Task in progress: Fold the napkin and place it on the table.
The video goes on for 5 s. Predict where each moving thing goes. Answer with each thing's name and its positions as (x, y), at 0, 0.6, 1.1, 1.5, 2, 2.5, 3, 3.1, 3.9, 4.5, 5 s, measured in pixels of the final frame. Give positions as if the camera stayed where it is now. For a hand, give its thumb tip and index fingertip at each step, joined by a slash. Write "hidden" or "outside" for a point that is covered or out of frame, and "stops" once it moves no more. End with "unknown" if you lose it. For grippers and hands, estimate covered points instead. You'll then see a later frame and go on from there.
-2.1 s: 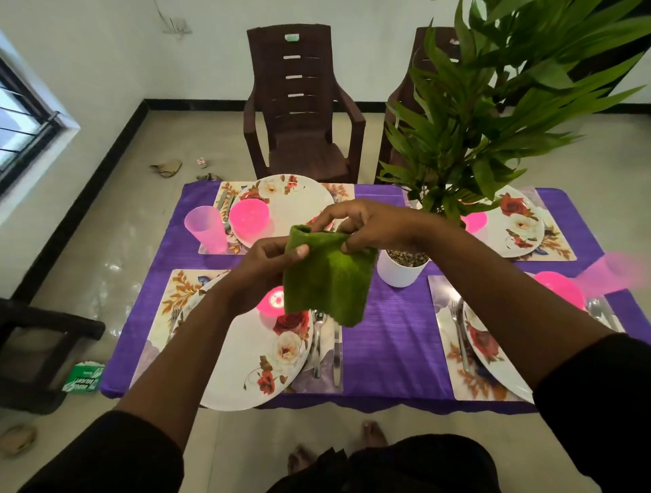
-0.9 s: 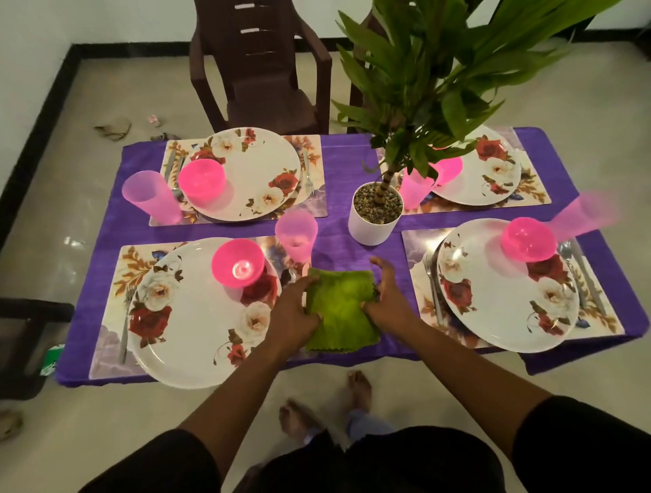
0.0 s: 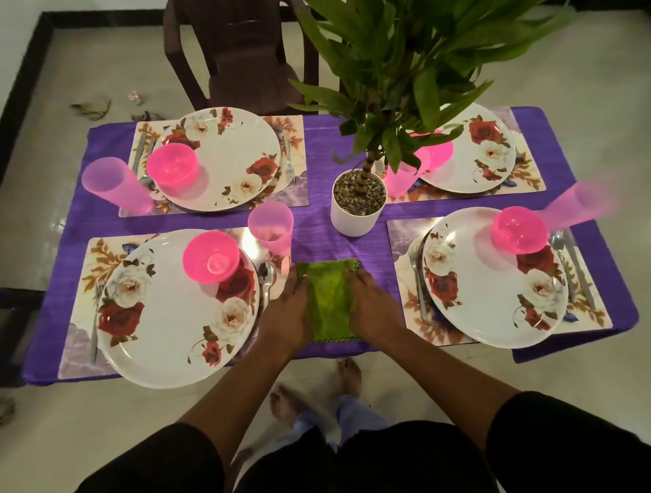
left hand: (304, 318)/(304, 274) (317, 304)/(314, 265) (304, 320)/(306, 268) (315, 320)/(311, 261) (258, 382)/(264, 369) outside outside outside outside outside outside
right hand: (349, 316)/(348, 272) (323, 322)/(330, 274) (339, 324)/(351, 271) (341, 311)/(351, 269) (292, 375)/(286, 368) outside outside outside outside outside outside

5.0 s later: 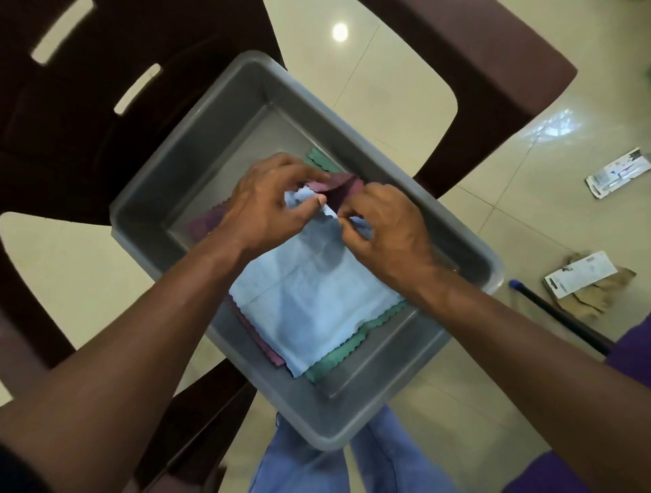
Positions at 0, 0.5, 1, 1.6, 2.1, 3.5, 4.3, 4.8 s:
light blue napkin: (310, 285) (312, 281) (321, 276) (337, 265) (319, 365) hidden hidden hidden
left hand: (318, 195)/(327, 177) (326, 216)/(310, 204) (266, 295)/(257, 273) (275, 260)/(268, 233) (161, 304)/(257, 271) unknown
right hand: (342, 218)/(345, 216) (337, 222)/(341, 223) (363, 216)/(350, 211) (382, 202)/(376, 184) (551, 292)/(523, 214) unknown

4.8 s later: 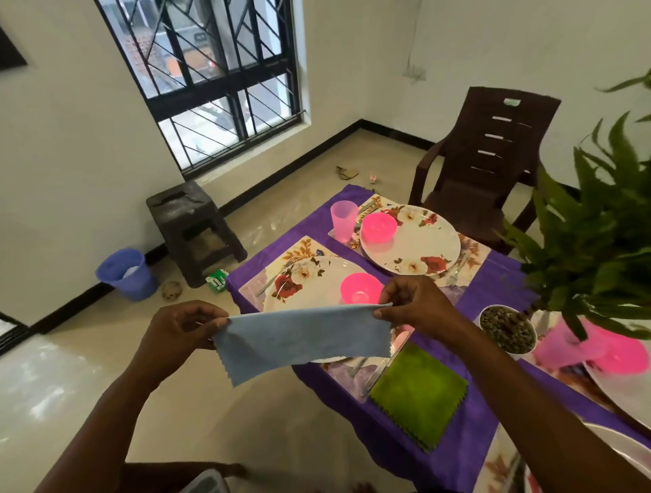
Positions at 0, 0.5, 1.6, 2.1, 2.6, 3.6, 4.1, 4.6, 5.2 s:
light blue napkin: (303, 337) (325, 320) (325, 330) (328, 347) (329, 323) (344, 321) (372, 323) (455, 363) (604, 492)
left hand: (221, 323)/(228, 317) (257, 295)/(266, 293) (319, 314)/(329, 310) (333, 314)/(338, 304) (324, 281)/(326, 278) (328, 277)/(322, 287) (360, 284)/(353, 262) (426, 324)/(441, 321) (548, 484)/(580, 426)
right hand: (378, 313)/(384, 305) (385, 287)/(396, 274) (332, 326)/(331, 277) (327, 314)/(343, 275) (333, 288)/(336, 284) (350, 287)/(350, 282) (420, 306)/(423, 280) (472, 388)/(492, 345) outside/(646, 482)

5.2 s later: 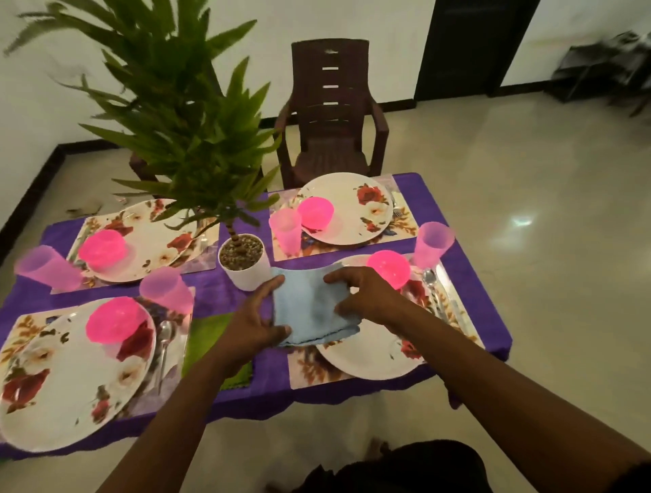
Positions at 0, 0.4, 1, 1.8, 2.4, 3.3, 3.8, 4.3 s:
light blue napkin: (313, 305) (381, 307) (436, 297) (515, 287) (514, 286) (505, 288) (504, 290) (510, 288)
left hand: (290, 331)/(284, 281) (348, 340)/(341, 296) (405, 315)/(399, 282) (485, 312)/(470, 282) (486, 303)/(467, 277) (479, 297)/(469, 286) (483, 302)/(467, 284) (493, 305)/(474, 279)
right hand: (337, 312)/(327, 280) (395, 315)/(380, 283) (450, 301)/(437, 285) (512, 287)/(506, 276) (492, 290)/(501, 260) (492, 294)/(487, 283) (489, 294)/(493, 294) (489, 295)/(496, 281)

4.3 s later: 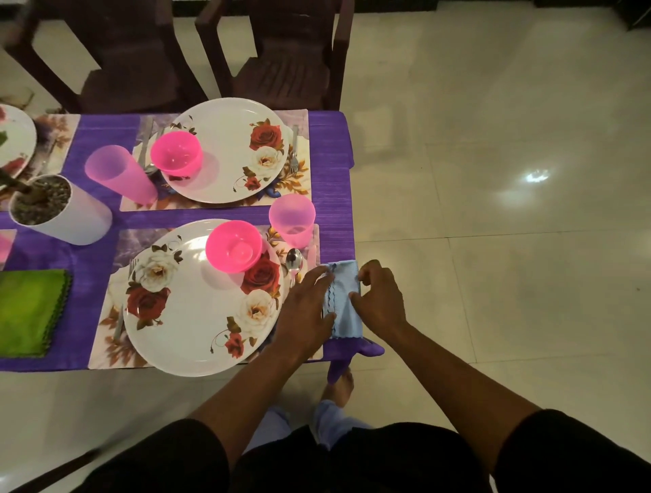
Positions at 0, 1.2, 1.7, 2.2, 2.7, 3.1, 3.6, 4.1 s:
light blue napkin: (344, 299) (346, 318) (346, 318) hidden hidden hidden hidden hidden
left hand: (336, 309)/(328, 272) (326, 317)/(317, 276) (213, 349)/(216, 329) outside/(35, 488) outside outside outside outside
right hand: (347, 292)/(361, 277) (350, 303)/(355, 272) (271, 287)/(260, 291) (10, 454)/(8, 447) outside outside outside outside

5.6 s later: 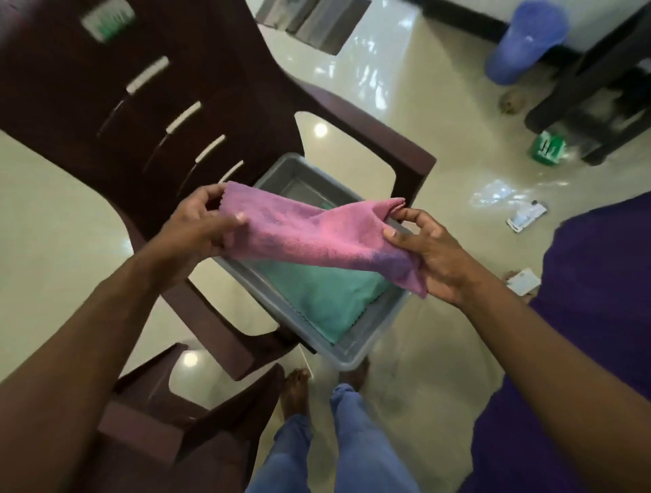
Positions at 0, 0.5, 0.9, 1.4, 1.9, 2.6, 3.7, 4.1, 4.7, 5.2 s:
pink napkin with purple stain: (320, 234) (380, 279) (445, 352) outside hidden hidden hidden hidden hidden hidden
left hand: (247, 219)/(238, 188) (236, 289)/(303, 208) (305, 284)/(391, 222) (503, 375)/(587, 435) unknown
right hand: (385, 229)/(387, 216) (527, 358)/(535, 327) outside outside unknown

